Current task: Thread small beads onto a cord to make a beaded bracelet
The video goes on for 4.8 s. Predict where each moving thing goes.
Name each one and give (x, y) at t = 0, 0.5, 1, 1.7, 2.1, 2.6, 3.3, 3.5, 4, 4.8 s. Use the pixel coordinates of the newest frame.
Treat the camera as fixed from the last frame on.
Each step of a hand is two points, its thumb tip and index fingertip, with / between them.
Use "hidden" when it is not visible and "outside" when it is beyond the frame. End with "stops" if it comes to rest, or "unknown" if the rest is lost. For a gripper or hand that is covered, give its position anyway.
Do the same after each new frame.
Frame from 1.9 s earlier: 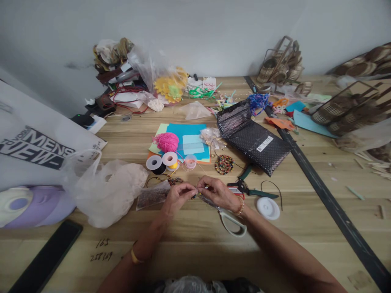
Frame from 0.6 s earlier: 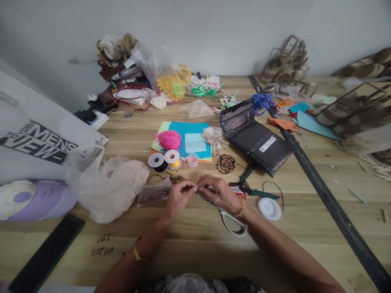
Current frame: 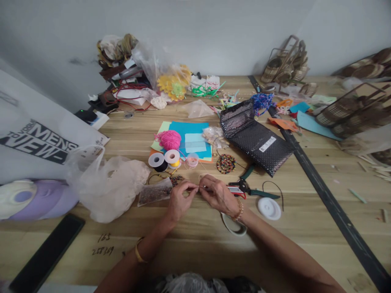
left hand: (197, 188)/(198, 192) (197, 190)/(198, 192) (197, 191)/(198, 193) (198, 189)/(197, 192) (197, 187)/(196, 190) (193, 184)/(193, 187) (194, 184)/(192, 184) (192, 181)/(193, 186) (191, 180)/(192, 186) (199, 185)/(195, 194)
right hand: (201, 190)/(201, 195) (201, 189)/(202, 191) (201, 190)/(203, 195) (201, 193)/(200, 192) (201, 190)/(201, 192) (202, 187)/(203, 190) (206, 184)/(206, 192) (207, 181)/(208, 186) (211, 174)/(211, 179) (206, 177)/(210, 185)

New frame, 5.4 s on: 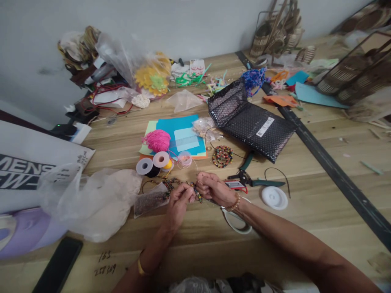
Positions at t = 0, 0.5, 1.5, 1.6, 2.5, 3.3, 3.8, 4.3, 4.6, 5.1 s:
multicolored beaded bracelet on thin cord: (197, 194) (198, 194) (198, 194) (197, 195) (196, 191) (194, 189) (187, 187) (190, 188) (191, 189) (191, 191)
left hand: (192, 189)/(191, 199) (193, 187)/(191, 198) (194, 188)/(191, 199) (194, 188)/(191, 198) (200, 195)/(198, 196) (194, 191)/(194, 194) (187, 187)/(188, 188) (189, 188)/(191, 187) (190, 189)/(192, 189) (192, 191)/(188, 187)
right hand: (199, 179)/(205, 185) (201, 179)/(206, 185) (201, 181)/(207, 187) (200, 180)/(206, 186) (203, 176)/(206, 184) (204, 174)/(205, 182) (202, 177)/(201, 167) (195, 188)/(191, 188) (193, 188)/(193, 190) (191, 189)/(191, 193)

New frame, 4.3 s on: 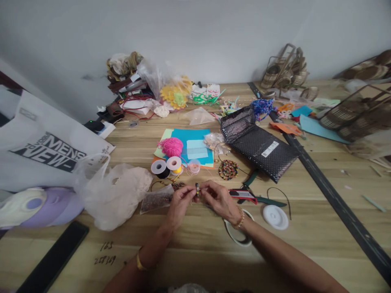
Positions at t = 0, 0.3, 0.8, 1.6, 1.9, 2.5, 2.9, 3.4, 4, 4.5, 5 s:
multicolored beaded bracelet on thin cord: (197, 192) (198, 193) (199, 195) (198, 196) (199, 193) (198, 197) (200, 198) (201, 199) (200, 200) (196, 201) (197, 201)
left hand: (197, 192)/(198, 192) (198, 193)/(199, 194) (199, 195)/(195, 191) (201, 195)/(195, 190) (200, 198)/(197, 189) (199, 197)/(201, 193) (201, 198)/(201, 196) (200, 197)/(199, 197) (197, 199)/(199, 204) (198, 192)/(198, 199) (198, 193)/(198, 198)
right hand: (202, 192)/(199, 192) (201, 192)/(200, 194) (200, 192)/(198, 196) (199, 196)/(197, 198) (201, 191)/(202, 195) (202, 194)/(203, 198) (202, 193)/(204, 199) (201, 193)/(204, 197) (199, 195)/(202, 199) (201, 197)/(199, 194) (200, 195)/(200, 199)

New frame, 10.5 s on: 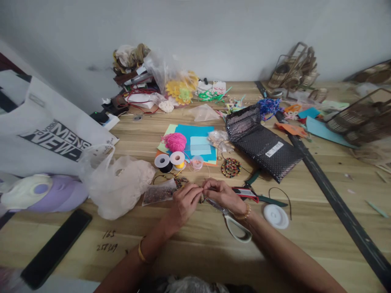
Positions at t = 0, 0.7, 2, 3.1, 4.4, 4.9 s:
left hand: (200, 193)/(205, 192) (201, 193)/(204, 197) (206, 199)/(206, 195) (201, 191)/(203, 194) (196, 184)/(196, 189) (202, 189)/(203, 196)
right hand: (204, 193)/(206, 195) (207, 187)/(205, 189) (209, 191)/(208, 192) (207, 192)/(207, 194) (207, 186)/(209, 193) (213, 175)/(215, 186)

